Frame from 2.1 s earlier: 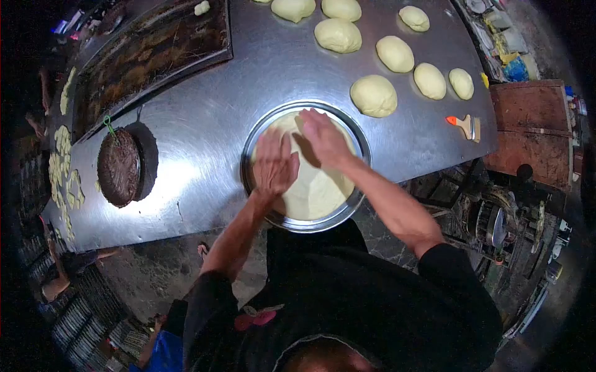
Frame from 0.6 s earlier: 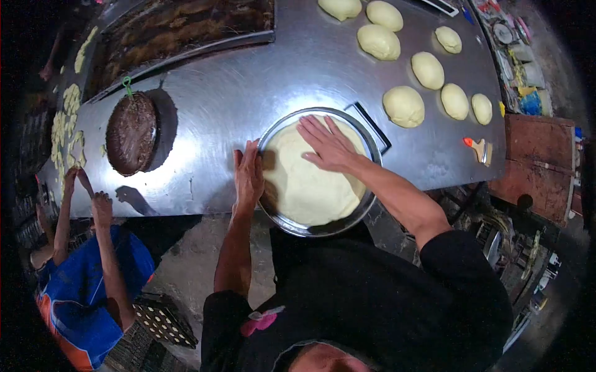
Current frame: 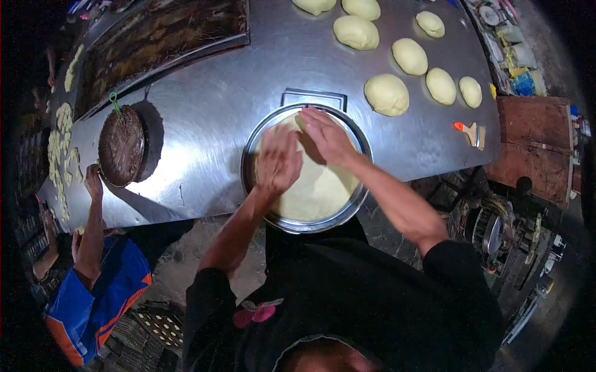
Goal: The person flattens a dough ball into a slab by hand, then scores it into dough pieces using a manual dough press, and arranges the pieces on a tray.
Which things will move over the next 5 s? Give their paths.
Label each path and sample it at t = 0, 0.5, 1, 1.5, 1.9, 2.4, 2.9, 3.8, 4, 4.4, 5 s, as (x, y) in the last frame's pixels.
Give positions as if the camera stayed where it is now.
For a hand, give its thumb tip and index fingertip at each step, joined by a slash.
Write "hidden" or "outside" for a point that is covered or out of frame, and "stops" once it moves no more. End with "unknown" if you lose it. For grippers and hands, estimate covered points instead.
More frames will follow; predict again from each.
round metal pan with handle: (307, 168) (305, 170) (314, 170) (312, 168) (318, 160) (318, 161) (313, 169) (307, 173) (306, 175) (310, 173) (323, 171)
flat round dough slab: (307, 168) (306, 170) (313, 169) (312, 167) (317, 161) (317, 160) (310, 168) (307, 172) (306, 175) (311, 173) (322, 170)
left hand: (300, 155)/(292, 129) (289, 161)/(273, 140) (312, 151)/(308, 123) (302, 149)/(292, 126) (301, 131)/(298, 110) (268, 121)/(269, 109) (254, 153)/(246, 138) (299, 154)/(290, 129) (284, 170)/(271, 150) (294, 155)/(285, 133) (310, 149)/(310, 125)
right hand: (306, 128)/(303, 112) (308, 130)/(303, 119) (314, 146)/(316, 122) (319, 143)/(321, 118) (320, 135)/(328, 112) (266, 184)/(261, 158) (295, 142)/(291, 124) (313, 156)/(322, 126) (310, 149)/(312, 123) (314, 142)/(318, 117) (329, 144)/(336, 119)

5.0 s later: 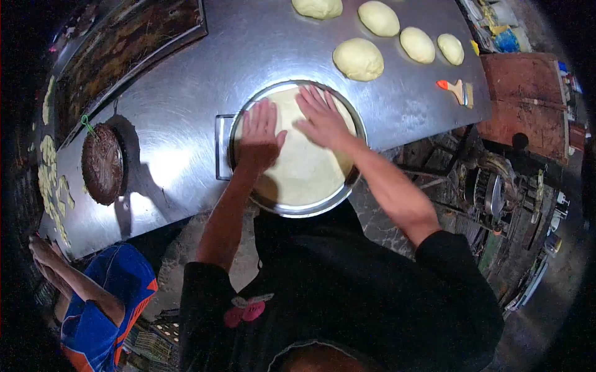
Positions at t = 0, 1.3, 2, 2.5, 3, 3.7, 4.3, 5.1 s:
round metal pan with handle: (298, 149) (301, 140) (307, 134) (366, 168) (428, 206) (459, 188) stops
flat round dough slab: (297, 147) (307, 139) (325, 139) (381, 178) (440, 212) hidden hidden hidden
long metal press lever: hidden hidden hidden hidden (537, 209) (537, 209) (518, 217) (493, 226)
left hand: (281, 128)/(276, 102) (284, 129)/(265, 107) (363, 148)/(362, 124) (348, 200)/(346, 192) (430, 213)/(427, 207) (466, 201)/(463, 200) unknown
right hand: (300, 119)/(304, 92) (314, 110)/(321, 84) (381, 119)/(388, 108) (402, 212)/(399, 209) (431, 239)/(426, 239) (553, 229)/(560, 226) unknown

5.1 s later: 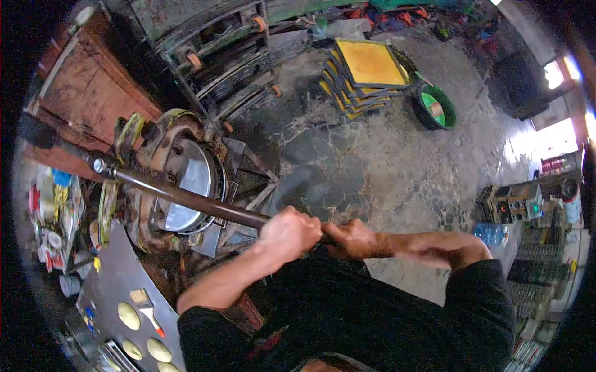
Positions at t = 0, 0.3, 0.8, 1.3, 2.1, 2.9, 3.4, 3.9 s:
round metal pan with handle: (207, 197) (207, 197) (207, 197) (207, 197) (207, 197) (254, 214) (273, 231) (276, 237)
flat round dough slab: hidden hidden hidden hidden hidden (253, 211) (277, 239) (272, 246)
long metal press lever: (200, 202) (217, 212) (209, 206) (203, 201) (46, 132) (38, 140) hidden hidden
left hand: (308, 229)/(304, 226) (121, 199)/(109, 181) (299, 231)/(296, 226) (294, 226)/(292, 223) unknown
right hand: (332, 248)/(325, 226) (332, 254)/(334, 236) (322, 242)/(321, 227) (320, 241)/(322, 225) (218, 187)/(225, 196) (309, 194)/(306, 204) (333, 273)/(323, 271) (307, 308)/(299, 297)

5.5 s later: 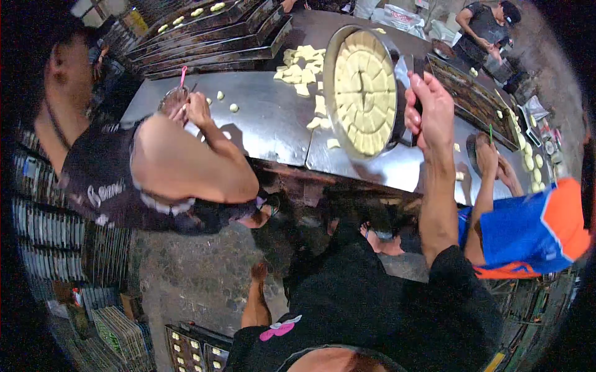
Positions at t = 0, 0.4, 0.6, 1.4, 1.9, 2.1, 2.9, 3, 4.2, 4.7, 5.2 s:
round metal pan with handle: (365, 92) (353, 79) (343, 53) (328, 52) (328, 63) (328, 63) (328, 63) (328, 63) (328, 63) (328, 63) (324, 64)
flat round dough slab: (363, 92) (355, 78) (344, 53) hidden hidden hidden hidden hidden hidden hidden hidden
left hand: (266, 269)/(267, 270) (273, 319)/(275, 321) (293, 291)/(296, 295) (225, 121)/(222, 122) (224, 145)/(225, 139) (195, 148)/(196, 142) (240, 136)/(241, 129) (242, 139)/(243, 133) (190, 120)/(193, 109) (294, 224)/(289, 231) (306, 248)/(303, 255)
right hand: (457, 91)/(449, 90) (365, 55)/(369, 62) (344, 34)/(346, 32) (320, 61)/(321, 56) (326, 68)/(329, 61) (327, 66)/(330, 59) (338, 98)/(340, 99) (334, 98)/(337, 100) (319, 67)/(323, 61) (327, 70)/(329, 67) (326, 78)/(328, 78)

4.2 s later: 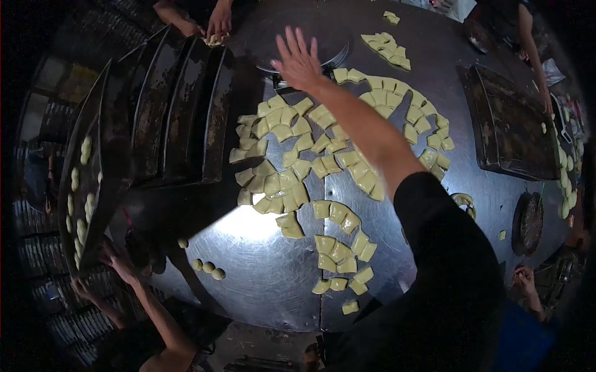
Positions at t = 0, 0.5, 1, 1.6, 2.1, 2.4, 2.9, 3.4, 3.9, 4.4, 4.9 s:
round metal pan with handle: (305, 42) (305, 42) (283, 45) (300, 27) (291, 30) (296, 24) (312, 12) (341, 11) (371, 15) (462, 50) (516, 235)
small clump of cut dough pieces: hidden hidden hidden hidden hidden hidden hidden hidden hidden (461, 83) (452, 275)
left hand: (123, 251)/(114, 237) (298, 335)/(293, 329) (314, 346)/(312, 342) (303, 351)/(303, 347) (299, 361)/(302, 358) (309, 353)/(311, 350) (307, 355)/(309, 354) (310, 349)/(313, 348) (309, 343)/(312, 341) (292, 336)/(297, 335) (247, 319)/(239, 304)
right hand: (273, 59)/(279, 37) (293, 59)/(298, 44) (295, 77)/(299, 74) (289, 17)/(296, 11) (283, 19)/(300, 12) (297, 11)/(306, 4) (326, 11)/(336, 9) (357, 13)/(368, 4) (388, 37)/(400, 32) (481, 56)/(484, 61) (547, 295)/(538, 298)

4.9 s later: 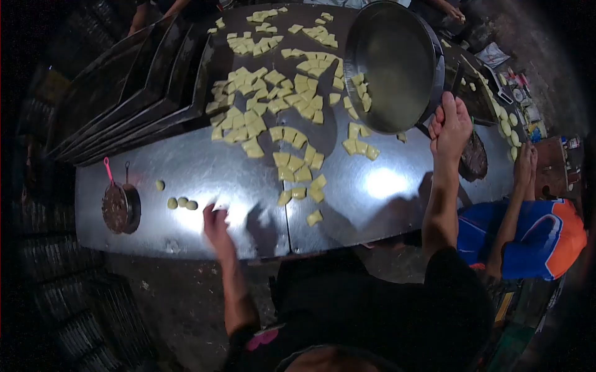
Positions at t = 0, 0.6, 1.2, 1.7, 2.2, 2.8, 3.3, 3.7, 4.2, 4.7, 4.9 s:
round metal pan with handle: (393, 67) (378, 159) (404, 197) (418, 341) (474, 344) (509, 290) (530, 203) (519, 173) (500, 170) (509, 165) (515, 163)
pastry brush with orange-tipped handle: hidden hidden hidden hidden hidden (541, 168) (541, 168) (541, 168) (549, 162) (535, 176) (524, 151)
small clump of cut dough pieces: (361, 91) (346, 159) (263, 186) hidden hidden hidden hidden hidden hidden hidden hidden
left hand: (223, 214)/(216, 204) (341, 156)/(339, 144) (242, 192)/(236, 177) (380, 263)/(386, 251) (449, 308)/(443, 309) (514, 276)/(515, 265) (529, 205)/(527, 193) (520, 176)/(516, 169) (507, 171)/(503, 167) (506, 159)/(503, 154) (511, 156)/(507, 152)
right hand: (447, 94)/(444, 102) (437, 220)/(437, 215) (449, 263)/(447, 256) (431, 371)/(436, 362) (473, 368)/(472, 368) (501, 315)/(500, 317) (532, 215)/(529, 218) (535, 177)/(534, 178) (548, 162)/(548, 163) (536, 174)/(532, 173) (523, 165)/(521, 160)

